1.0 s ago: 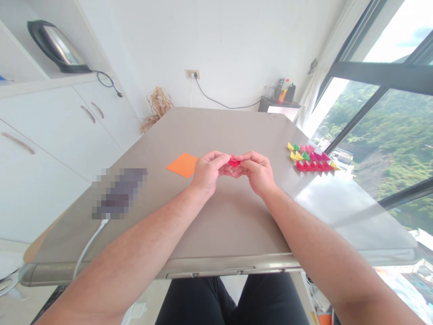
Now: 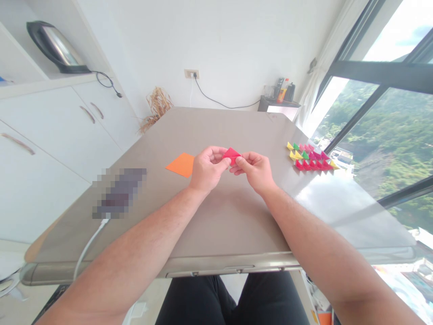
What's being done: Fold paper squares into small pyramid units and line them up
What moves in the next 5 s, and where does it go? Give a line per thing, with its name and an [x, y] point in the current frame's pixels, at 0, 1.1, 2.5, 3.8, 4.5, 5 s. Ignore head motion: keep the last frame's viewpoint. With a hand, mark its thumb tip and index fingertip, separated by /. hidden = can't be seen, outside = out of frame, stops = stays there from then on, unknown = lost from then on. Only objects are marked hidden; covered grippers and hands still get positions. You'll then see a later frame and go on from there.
left hand: [232, 159]/[228, 154] [234, 161]/[231, 156] [232, 163]/[230, 157] [232, 163]/[230, 162] stops

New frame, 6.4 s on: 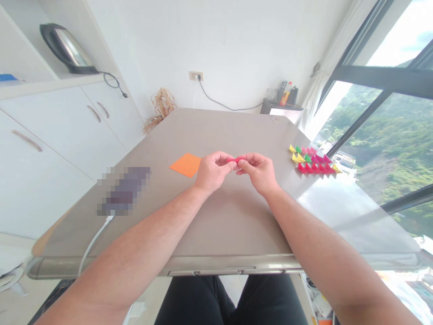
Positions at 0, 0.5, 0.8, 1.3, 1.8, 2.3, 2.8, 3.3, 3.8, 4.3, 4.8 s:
left hand: [240, 162]/[234, 163] [240, 163]/[234, 163] [242, 165]/[235, 164] [241, 163]/[233, 163] [234, 160]/[232, 163] [236, 161]/[234, 165] [233, 159]/[231, 162] [234, 161]/[232, 163] [233, 159]/[233, 158] [239, 170]/[240, 156] [241, 169]/[241, 157]

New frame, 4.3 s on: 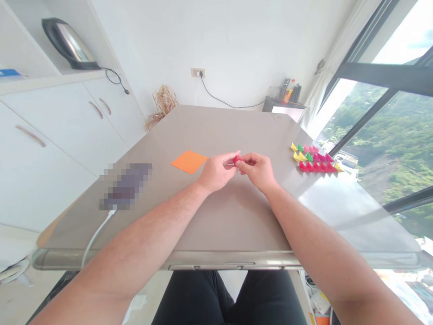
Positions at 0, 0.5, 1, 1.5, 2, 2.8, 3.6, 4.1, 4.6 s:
left hand: [240, 167]/[241, 153] [242, 166]/[242, 154] [240, 164]/[238, 151] [239, 162]/[235, 154] [235, 164]/[235, 155] [232, 160]/[233, 155] [236, 159]/[234, 155] [236, 160]/[235, 158] [233, 159]/[233, 162]

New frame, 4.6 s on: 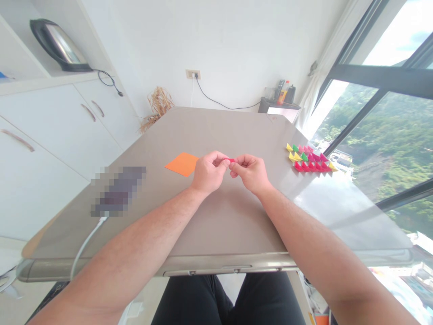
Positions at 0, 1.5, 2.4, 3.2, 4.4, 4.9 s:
left hand: [228, 160]/[228, 164] [227, 161]/[226, 167] [232, 167]/[226, 174] [233, 163]/[232, 167] [234, 164]/[235, 168] [231, 164]/[236, 168]

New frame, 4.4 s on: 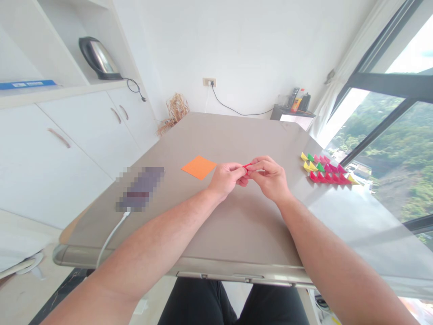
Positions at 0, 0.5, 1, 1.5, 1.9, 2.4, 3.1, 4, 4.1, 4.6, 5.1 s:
left hand: [249, 170]/[250, 174] [246, 170]/[250, 175] [244, 171]/[248, 176] [246, 167]/[247, 175] [244, 165]/[245, 170] [247, 168]/[247, 171] [249, 172]/[247, 175] [252, 171]/[250, 176] [252, 171]/[250, 176] [251, 169]/[248, 164] [249, 169]/[247, 169]

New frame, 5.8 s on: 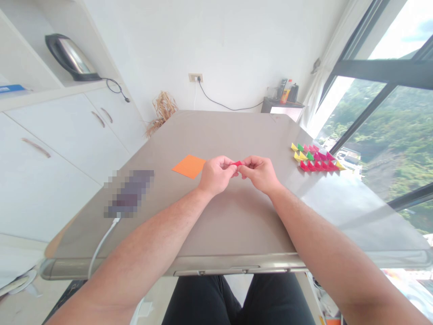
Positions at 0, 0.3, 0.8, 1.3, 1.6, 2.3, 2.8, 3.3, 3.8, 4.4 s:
left hand: [239, 165]/[237, 168] [236, 163]/[234, 165] [238, 164]/[237, 161] [237, 164]/[235, 165] [240, 165]/[237, 166] [237, 165]/[234, 166] [237, 165]/[233, 165] stops
right hand: [239, 169]/[240, 170] [239, 166]/[240, 167] [236, 164]/[235, 161] [239, 165]/[238, 166] [239, 166]/[241, 169] [239, 166]/[235, 169] [240, 166]/[232, 172] [238, 166]/[232, 165] [238, 165]/[237, 164] [238, 166]/[238, 167]

